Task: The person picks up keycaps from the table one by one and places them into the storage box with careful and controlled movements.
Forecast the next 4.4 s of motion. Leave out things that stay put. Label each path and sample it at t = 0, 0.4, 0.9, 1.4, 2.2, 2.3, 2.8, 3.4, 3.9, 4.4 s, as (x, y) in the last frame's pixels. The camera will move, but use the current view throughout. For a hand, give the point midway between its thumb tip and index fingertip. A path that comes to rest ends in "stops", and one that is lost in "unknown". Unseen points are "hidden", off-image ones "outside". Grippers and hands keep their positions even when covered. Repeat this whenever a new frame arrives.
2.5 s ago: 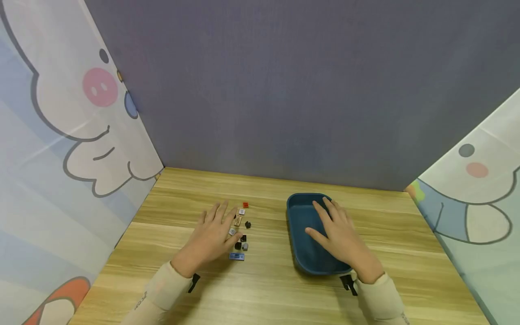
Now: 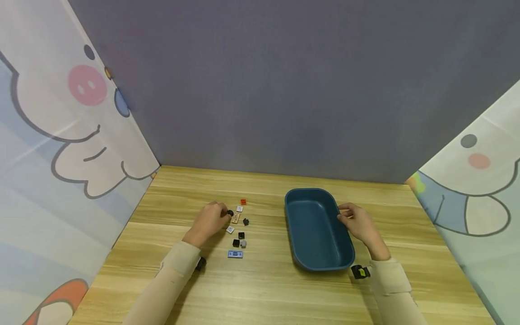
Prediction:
black square keycap: (231, 213) (242, 205) (272, 202) (299, 208) (299, 222) stops
left hand: (225, 218) (239, 208) (270, 205) (299, 212) (288, 212) (282, 211) (246, 207) (228, 221) (230, 231) (230, 229)

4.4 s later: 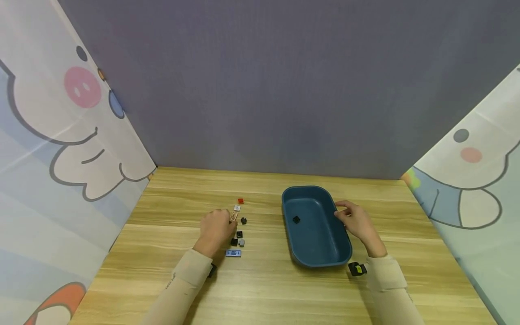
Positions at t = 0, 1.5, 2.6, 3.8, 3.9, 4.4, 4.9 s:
long orange keycap: (235, 217) (289, 209) (301, 241) stops
left hand: (228, 229) (286, 216) (286, 217) (227, 243) (225, 248) (223, 258) (226, 258)

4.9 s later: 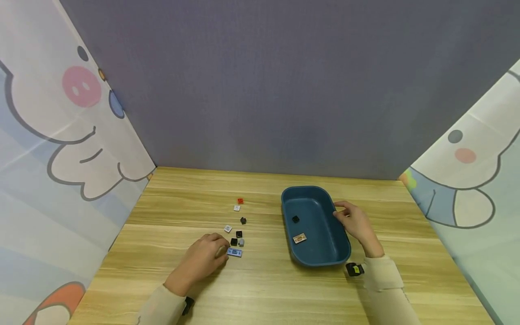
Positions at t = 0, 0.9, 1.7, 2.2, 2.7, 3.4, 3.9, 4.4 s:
long blue keycap: (235, 252) (243, 242) (292, 221) (294, 232) (307, 219) stops
left hand: (225, 257) (234, 249) (285, 225) (292, 225) (283, 224) (237, 219) (218, 228) (222, 231)

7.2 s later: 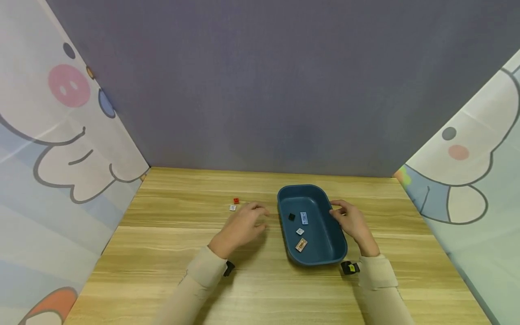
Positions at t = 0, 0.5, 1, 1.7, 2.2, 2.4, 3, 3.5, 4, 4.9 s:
dark gray keycap: (239, 220) (239, 220) (239, 220) (239, 219) (250, 214) (260, 212) (290, 220) (301, 239) stops
left hand: (267, 225) (239, 224) (237, 223) (239, 224) (250, 218) (260, 217) (291, 223) (292, 225) (266, 222) (224, 240)

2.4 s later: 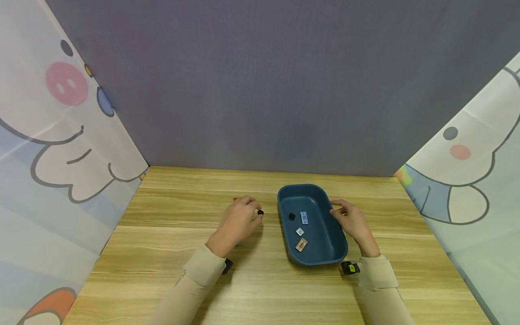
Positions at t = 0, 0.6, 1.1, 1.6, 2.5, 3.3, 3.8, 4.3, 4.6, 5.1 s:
dark gray keycap: (260, 212) (290, 220) (301, 239) stops
black square keycap: (230, 242) (230, 242) (230, 242) (230, 242) (230, 242) (230, 242) (231, 241) (243, 229) (262, 224) (288, 225)
left hand: (260, 217) (292, 224) (292, 225) (266, 222) (223, 240) (224, 247) (225, 245) (239, 235) (258, 228) (285, 228)

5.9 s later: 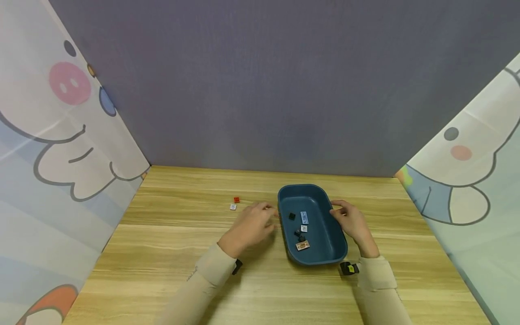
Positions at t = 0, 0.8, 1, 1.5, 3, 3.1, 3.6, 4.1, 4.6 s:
white square keycap: (233, 207) (233, 207) (233, 207) (233, 206) (286, 221) (290, 223) (289, 231) (289, 223) (289, 223)
left hand: (276, 224) (230, 209) (229, 209) (229, 211) (285, 225) (288, 227) (291, 227) (270, 222) (241, 227)

